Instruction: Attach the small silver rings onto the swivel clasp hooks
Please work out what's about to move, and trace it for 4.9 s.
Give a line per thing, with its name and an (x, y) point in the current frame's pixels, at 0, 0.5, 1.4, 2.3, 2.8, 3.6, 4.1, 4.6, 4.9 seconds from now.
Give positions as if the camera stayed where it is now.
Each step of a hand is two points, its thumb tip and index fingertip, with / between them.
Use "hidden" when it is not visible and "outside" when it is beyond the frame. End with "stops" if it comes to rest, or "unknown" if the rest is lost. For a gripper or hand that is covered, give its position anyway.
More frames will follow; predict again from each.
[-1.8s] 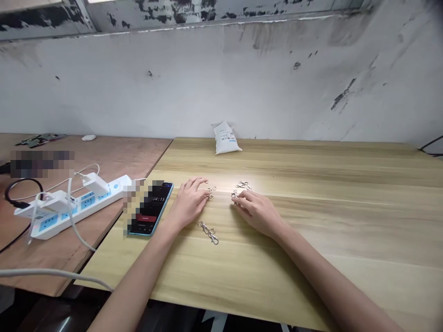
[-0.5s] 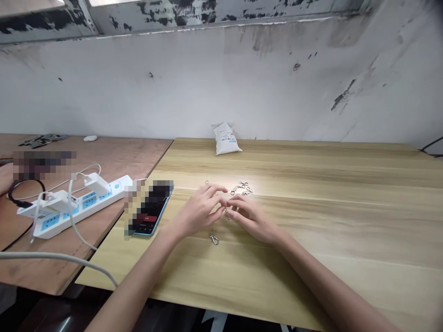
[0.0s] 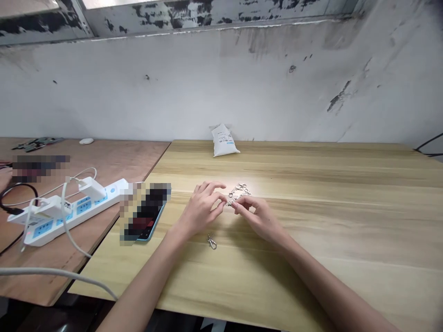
silver swivel clasp: (230, 203) (224, 212) (224, 219) (233, 211) hidden hidden hidden hidden hidden
silver swivel clasp: (212, 243) (212, 243) (212, 243) (213, 240) (218, 230) (230, 203) (220, 212) (226, 212) (225, 212)
small silver ring: (209, 237) (209, 237) (209, 237) (211, 234) (216, 222) (222, 205) (219, 206) (223, 210) (221, 211)
left hand: (223, 201)/(225, 203) (223, 206)/(226, 208) (222, 199)/(226, 200) (212, 234)/(213, 238) (217, 230)/(217, 232) (220, 205)/(220, 208) (215, 200)/(215, 203) (222, 208)/(223, 210) (221, 211)/(220, 214)
right hand: (233, 204)/(234, 214) (230, 217)/(222, 220) (225, 221)/(229, 232) (236, 209)/(235, 213) (223, 234)/(216, 225) (235, 205)/(232, 206) (224, 225)/(221, 224) (228, 214)/(231, 225) (230, 214)/(228, 219)

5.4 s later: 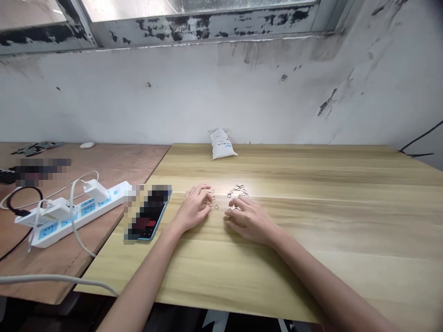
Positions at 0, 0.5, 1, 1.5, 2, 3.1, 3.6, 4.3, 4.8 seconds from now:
pile of silver clasps: (238, 193) hidden hidden hidden (238, 209) (245, 203) stops
pile of small silver rings: (210, 198) hidden hidden hidden (229, 208) (218, 206) stops
silver swivel clasp: hidden hidden hidden hidden hidden (272, 197) (260, 194) (237, 186) (234, 192)
left hand: (208, 204)/(212, 204) (223, 187)/(225, 179) (225, 203)/(230, 195) (227, 206)/(229, 207) (229, 209)/(231, 207) (227, 191)/(229, 195) (224, 192)/(224, 196) (230, 191)/(228, 191) (228, 194)/(232, 194)
right hand: (228, 220)/(226, 216) (224, 193)/(224, 180) (234, 204)/(229, 196) (232, 203)/(230, 203) (240, 200)/(238, 201) (275, 199)/(275, 205) (259, 197)/(260, 201) (238, 191)/(236, 195) (240, 196)/(236, 197)

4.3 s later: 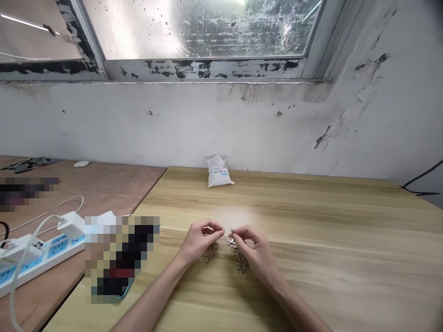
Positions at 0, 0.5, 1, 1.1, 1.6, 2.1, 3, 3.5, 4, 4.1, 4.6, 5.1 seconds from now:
left hand: (225, 233)/(223, 233) (222, 236)/(227, 237) (227, 240)/(229, 241) (228, 240)/(230, 241) (230, 242)/(231, 243) (230, 241)/(232, 238) (214, 243)/(215, 241) (216, 244)/(218, 246) (223, 240)/(226, 242) (226, 240)/(228, 241) (226, 235)/(224, 237) (223, 236)/(225, 239)
right hand: (233, 236)/(231, 239) (236, 241)/(231, 241) (240, 237)/(232, 232) (238, 242)/(229, 234) (235, 246)/(226, 243) (235, 244)/(226, 241) (234, 227)/(232, 231) (235, 240)/(232, 246) (232, 243)/(229, 247) stops

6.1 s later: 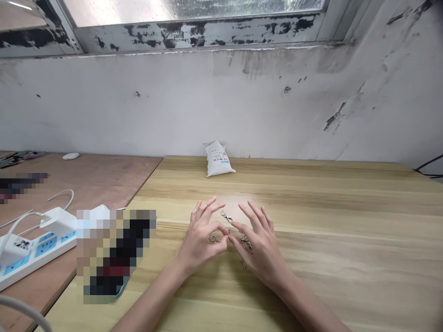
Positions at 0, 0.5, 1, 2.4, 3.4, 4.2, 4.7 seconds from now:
silver swivel clasp: (229, 234) (229, 232) (230, 232) (231, 249) (232, 252) (225, 225) (215, 214)
small silver ring: (228, 233) (228, 233) (228, 232) (229, 245) (230, 249) (220, 224) (211, 218)
left hand: (223, 233)/(226, 236) (225, 232)/(229, 236) (227, 235)/(233, 229) (229, 249)/(236, 243) (231, 259)/(235, 252) (220, 223)/(219, 228) (212, 226)/(216, 225)
right hand: (234, 233)/(230, 225) (233, 236)/(224, 232) (236, 237)/(228, 236) (233, 255)/(226, 261) (233, 264)/(229, 275) (245, 221)/(242, 238) (246, 230)/(243, 235)

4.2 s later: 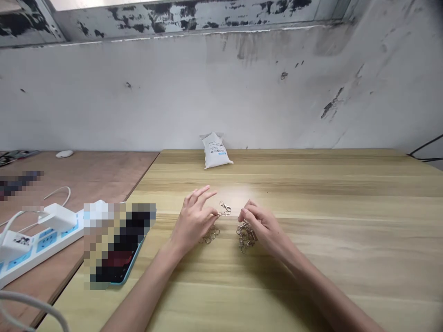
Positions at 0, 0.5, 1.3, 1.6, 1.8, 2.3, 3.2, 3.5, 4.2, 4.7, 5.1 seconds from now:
silver swivel clasp: (224, 214) (214, 203) stops
small silver ring: (219, 214) (210, 209) (210, 207) (210, 207) hidden hidden hidden hidden hidden hidden hidden
silver swivel clasp: hidden (240, 222) (244, 214) (243, 213) (242, 214) (228, 223) (231, 227) (231, 229) (230, 224) (221, 217) (229, 225)
small silver ring: hidden hidden (217, 224) (219, 216) (218, 217) (223, 221) (229, 225) (230, 227) (229, 223) (218, 216) (227, 224)
left hand: (219, 213)/(218, 218) (211, 217)/(216, 216) (217, 224)/(216, 230) (215, 220)/(220, 220) (214, 218)/(218, 220) (220, 220)/(223, 221) (228, 227)/(227, 229) (230, 227)/(228, 229) (228, 224)/(231, 224) (217, 215)/(217, 218) (225, 222)/(227, 224)
right hand: (243, 210)/(241, 226) (245, 219)/(242, 223) (247, 214)/(244, 219) (248, 215)/(239, 212) (247, 215)/(246, 220) (236, 223)/(233, 225) (237, 225)/(232, 227) (230, 233)/(226, 231) (232, 227)/(225, 227) (241, 219)/(238, 226) (233, 229)/(227, 228)

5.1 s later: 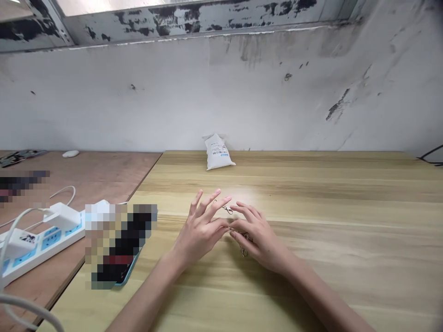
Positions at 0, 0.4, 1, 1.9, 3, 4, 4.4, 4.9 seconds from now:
silver swivel clasp: (230, 227) (229, 227) (216, 210) stops
small silver ring: (228, 226) (227, 226) (211, 210) hidden hidden hidden hidden hidden
left hand: (226, 224)/(228, 226) (224, 224)/(223, 230) (211, 211)/(212, 208) (223, 228)/(222, 229) (230, 231)/(228, 234) (232, 231)/(232, 228) (229, 232)/(227, 233) (221, 225)/(220, 221)
right hand: (234, 232)/(228, 230) (236, 230)/(235, 232) (246, 228)/(246, 232) (239, 226)/(239, 233) (238, 228)/(235, 229) (232, 231)/(228, 234) (231, 232)/(230, 235) (234, 227)/(234, 235)

